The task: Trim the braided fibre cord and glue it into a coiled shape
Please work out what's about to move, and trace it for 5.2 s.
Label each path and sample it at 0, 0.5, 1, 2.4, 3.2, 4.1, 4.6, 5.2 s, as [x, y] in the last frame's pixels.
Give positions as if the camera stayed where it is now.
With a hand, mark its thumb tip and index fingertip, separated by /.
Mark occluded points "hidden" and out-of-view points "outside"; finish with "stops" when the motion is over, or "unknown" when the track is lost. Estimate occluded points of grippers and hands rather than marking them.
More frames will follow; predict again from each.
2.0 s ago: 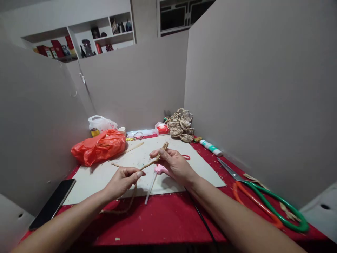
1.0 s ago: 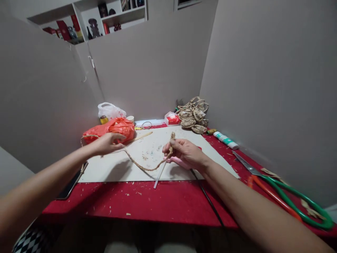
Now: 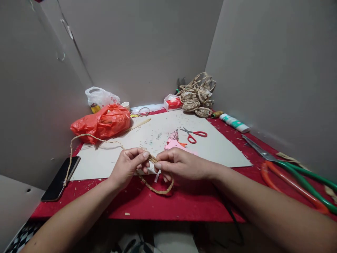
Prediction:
braided fibre cord: [154, 162] [154, 158] [154, 146] [154, 164] [151, 164] [150, 157] [148, 161] [147, 161]
left hand: [150, 153]/[149, 161] [135, 141]/[142, 151] [140, 147]/[135, 158] [149, 167]/[151, 161] [147, 167]/[150, 159] [141, 160]/[142, 153] [146, 165]/[149, 157] [150, 165]/[150, 157]
right hand: [154, 166]/[160, 176] [154, 161]/[161, 174] [156, 150]/[159, 160] [154, 174]/[151, 166] [155, 171]/[155, 172] [154, 170]/[151, 159] [155, 165]/[154, 166] [157, 164]/[154, 164]

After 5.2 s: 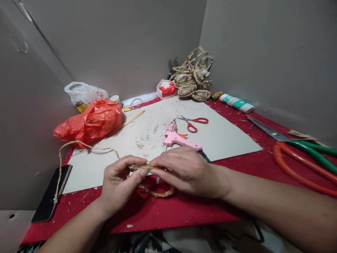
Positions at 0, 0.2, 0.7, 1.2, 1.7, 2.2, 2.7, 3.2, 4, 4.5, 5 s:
braided fibre cord: [142, 167] [146, 155] [129, 147] [116, 144] [103, 144] [111, 141] [114, 140] [116, 142] [114, 142] [112, 140] [110, 139]
pink hot glue gun: [176, 138] [176, 138] [176, 138] [171, 140] [180, 102] [149, 118] [150, 143] [149, 144] [149, 145] stops
left hand: [146, 171]/[145, 161] [150, 165]/[146, 154] [130, 149]/[132, 147] [118, 145]/[120, 145] [106, 145]/[110, 144] [112, 143]/[115, 141] [113, 142]/[114, 140] [118, 144]/[117, 143] [115, 143]/[113, 142] [112, 141]/[110, 141] [109, 140]/[107, 140]
right hand: [154, 171]/[151, 171] [152, 161]/[149, 157] [156, 148]/[154, 137] [176, 148]/[179, 142] [181, 116]/[181, 115] [140, 129]/[141, 135] [136, 156]/[140, 157] [137, 154]/[141, 158] [135, 154]/[144, 159] [137, 156]/[128, 147] [136, 156]/[125, 143]

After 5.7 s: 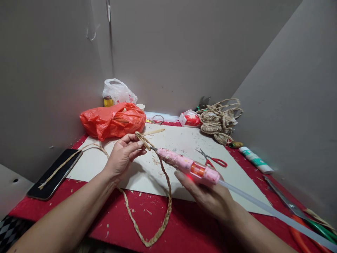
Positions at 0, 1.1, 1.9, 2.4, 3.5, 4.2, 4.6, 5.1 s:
braided fibre cord: [145, 141] [142, 139] [162, 158] [161, 160] [163, 165] [164, 172] [162, 173] [160, 167]
pink hot glue gun: [190, 167] hidden [202, 160] stops
left hand: [145, 142]/[139, 140] [143, 140]/[138, 138] [163, 161]/[158, 156] [159, 162]/[153, 153] [154, 168]/[157, 156] [153, 173]/[157, 162] [153, 174]/[155, 166] [149, 169]/[152, 159]

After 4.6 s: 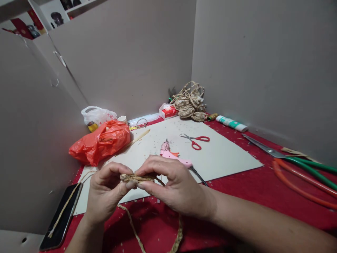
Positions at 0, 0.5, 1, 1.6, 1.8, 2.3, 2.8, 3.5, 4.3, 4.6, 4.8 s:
braided fibre cord: [136, 179] [134, 174] [132, 172] [132, 173] [132, 173] [130, 173] [129, 173] [134, 171] [138, 171] [138, 172] [140, 173]
left hand: [132, 182]/[129, 175] [129, 179]/[126, 170] [126, 176]/[123, 168] [133, 182]/[131, 168] [133, 179]/[133, 172] [135, 177]/[135, 170] [135, 176]/[135, 172] [131, 173]/[133, 165] [128, 167]/[126, 155] [128, 169]/[127, 164] [131, 172]/[131, 167]
right hand: [138, 183]/[134, 181] [139, 182]/[133, 167] [140, 179]/[135, 173] [141, 179]/[136, 180] [140, 181]/[136, 180] [140, 178]/[133, 179] [140, 180]/[135, 182] [138, 182]/[132, 170] [140, 179]/[135, 168] [147, 158]/[144, 154] [139, 158]/[140, 175]

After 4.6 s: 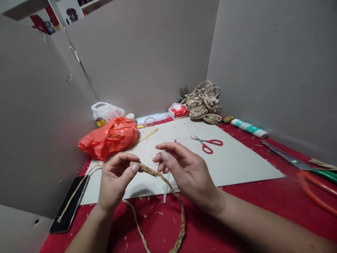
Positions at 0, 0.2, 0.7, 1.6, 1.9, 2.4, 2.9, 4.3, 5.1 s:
braided fibre cord: [147, 169] [150, 171] [147, 167] [147, 168] [146, 167] [146, 170] [141, 164] [139, 162] [135, 161]
left hand: [137, 166]/[136, 160] [141, 169]/[141, 163] [146, 170]/[145, 160] [141, 168]/[141, 158] [142, 169]/[143, 157] [144, 170]/[145, 165] [138, 161]/[140, 159] [146, 162]/[146, 165] [141, 160]/[141, 164]
right hand: [159, 156]/[154, 152] [150, 155]/[149, 173] [145, 171]/[151, 181] [148, 168]/[150, 180] [148, 178]/[152, 188] [146, 177]/[154, 193] [143, 183]/[147, 187] [149, 164]/[139, 159] [147, 194]/[134, 171]

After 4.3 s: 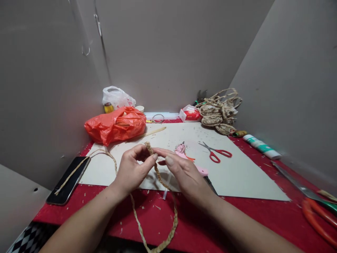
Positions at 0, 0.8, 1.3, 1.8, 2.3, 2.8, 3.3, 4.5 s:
braided fibre cord: [151, 153] [144, 151] [150, 152] [157, 160] [163, 152] [159, 158] [162, 156] [163, 156]
left hand: [158, 155]/[157, 157] [151, 152]/[150, 156] [154, 149]/[157, 150] [159, 158]/[168, 165] [159, 156]/[163, 162] [163, 159]/[162, 165] [162, 156]/[159, 154] [160, 154]/[164, 150]
right hand: [164, 157]/[151, 151] [158, 186]/[149, 161] [168, 154]/[170, 166] [172, 147]/[171, 138] [173, 146]/[173, 137] [162, 161]/[160, 161] [164, 160]/[162, 164] [164, 151]/[157, 151]

